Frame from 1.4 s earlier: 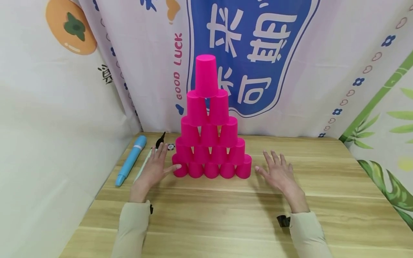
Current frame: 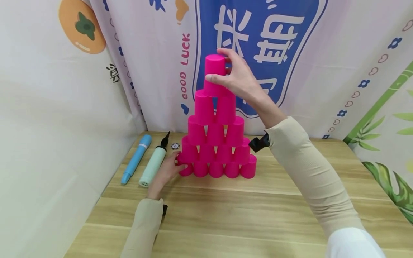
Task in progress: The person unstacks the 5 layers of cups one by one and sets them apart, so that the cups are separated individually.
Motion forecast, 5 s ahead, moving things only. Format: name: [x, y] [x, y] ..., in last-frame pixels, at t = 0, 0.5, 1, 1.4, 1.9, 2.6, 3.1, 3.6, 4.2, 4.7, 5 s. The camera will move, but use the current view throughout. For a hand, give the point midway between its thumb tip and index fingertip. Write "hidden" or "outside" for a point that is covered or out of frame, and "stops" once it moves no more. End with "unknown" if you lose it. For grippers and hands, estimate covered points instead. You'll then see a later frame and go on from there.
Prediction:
pink plastic cup: [215, 75] [228, 64] [284, 103] [285, 135] [284, 141] [280, 132] stops
pink plastic cup: [226, 109] [226, 109] [226, 109] [226, 109] [226, 109] [226, 109] [226, 106] [227, 106] [250, 99] [290, 109] [305, 117]
right hand: [207, 65] [224, 54] [279, 95] [281, 131] [280, 137] [259, 92] [223, 98] [221, 102] [245, 95] [285, 103] [301, 111]

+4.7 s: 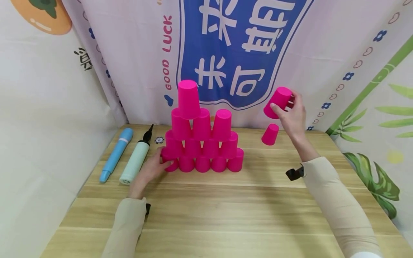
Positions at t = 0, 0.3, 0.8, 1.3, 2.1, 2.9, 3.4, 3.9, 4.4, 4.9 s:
pink plastic cup: [278, 102] [293, 111] [295, 124] [289, 134] stops
pink plastic cup: [189, 99] [189, 99] [189, 99] [189, 99] [189, 99] [189, 99] [189, 99] [189, 99] [190, 97] [213, 88]
right hand: [273, 97] [289, 105] [293, 120] [286, 130] [286, 132] [236, 84] [192, 88] [185, 93] [186, 93] [210, 85]

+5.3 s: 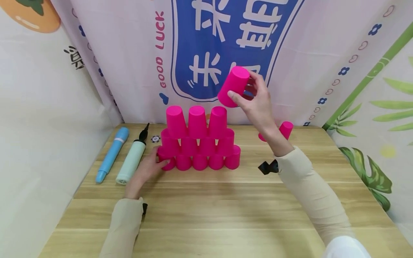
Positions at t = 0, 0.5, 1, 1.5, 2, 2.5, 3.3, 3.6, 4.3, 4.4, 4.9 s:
pink plastic cup: [234, 87] [271, 107] [288, 128] [297, 139] stops
right hand: [231, 84] [267, 104] [285, 123] [294, 136] [297, 139] [296, 139] [282, 123] [244, 114] [213, 116] [212, 117] [217, 116]

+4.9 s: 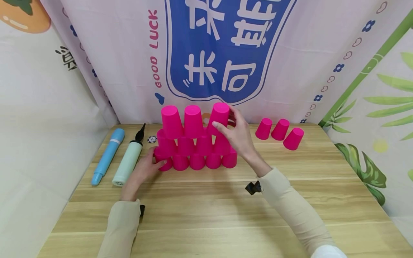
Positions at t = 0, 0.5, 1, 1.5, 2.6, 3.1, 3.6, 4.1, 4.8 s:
pink plastic cup: [218, 119] [237, 115] [255, 120] [267, 128] [274, 138] stops
right hand: [213, 115] [232, 111] [251, 116] [264, 124] [271, 133] [271, 134] [271, 135] [272, 134] [231, 117]

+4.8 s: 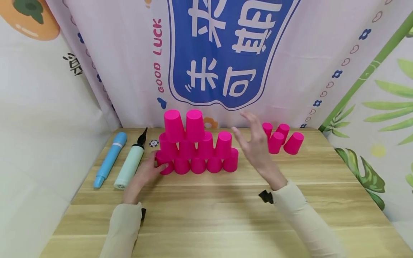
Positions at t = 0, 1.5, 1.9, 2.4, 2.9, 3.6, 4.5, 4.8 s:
pink plastic cup: [195, 125] [210, 118] [235, 116] [261, 128] [285, 141] [289, 151] stops
right hand: [231, 121] [205, 114] [230, 113] [257, 123] [280, 137] [286, 146] [285, 147] [288, 143]

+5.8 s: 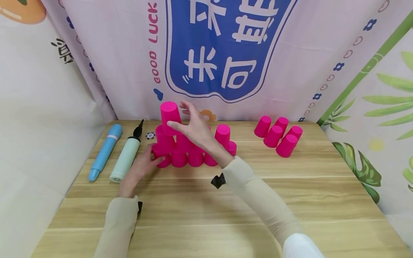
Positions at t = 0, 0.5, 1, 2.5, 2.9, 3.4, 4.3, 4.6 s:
pink plastic cup: [171, 118] [171, 117] [181, 114] [256, 130] [257, 135] stops
right hand: [171, 111] [163, 114] [173, 111] [250, 127] [252, 132] [254, 134] [225, 126] [216, 132]

